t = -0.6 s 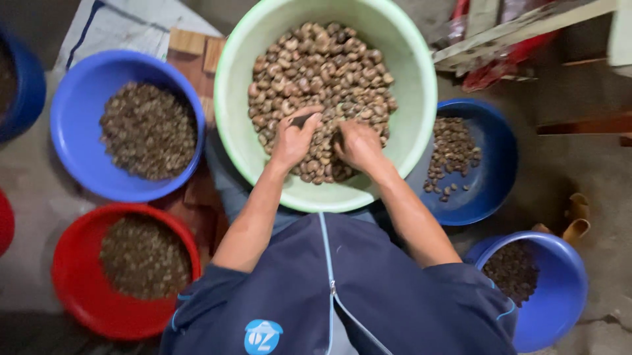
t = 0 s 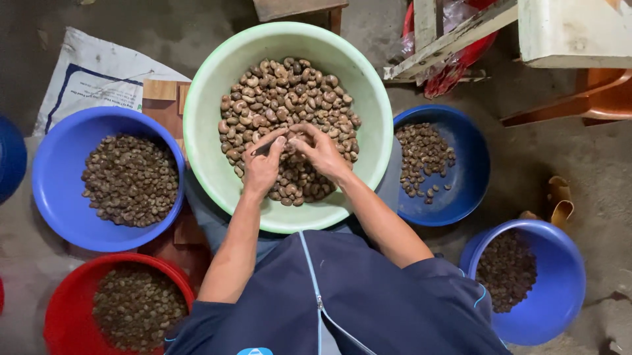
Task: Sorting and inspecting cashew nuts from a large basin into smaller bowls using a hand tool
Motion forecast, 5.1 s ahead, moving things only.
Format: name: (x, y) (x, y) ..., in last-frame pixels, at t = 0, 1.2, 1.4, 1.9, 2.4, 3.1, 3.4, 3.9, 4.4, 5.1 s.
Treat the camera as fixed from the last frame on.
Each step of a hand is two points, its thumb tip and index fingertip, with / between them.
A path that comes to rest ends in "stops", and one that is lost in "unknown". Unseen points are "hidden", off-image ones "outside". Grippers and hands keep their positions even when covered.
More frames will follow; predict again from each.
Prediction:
right hand: (294, 140)/(292, 128) (295, 143)/(294, 125) (293, 144)/(295, 127) (295, 144)/(293, 132) (299, 139)/(295, 129) (425, 141)/(436, 127) (321, 147)/(317, 134) (306, 165)/(303, 158) (299, 143)/(296, 128) (302, 138)/(295, 129)

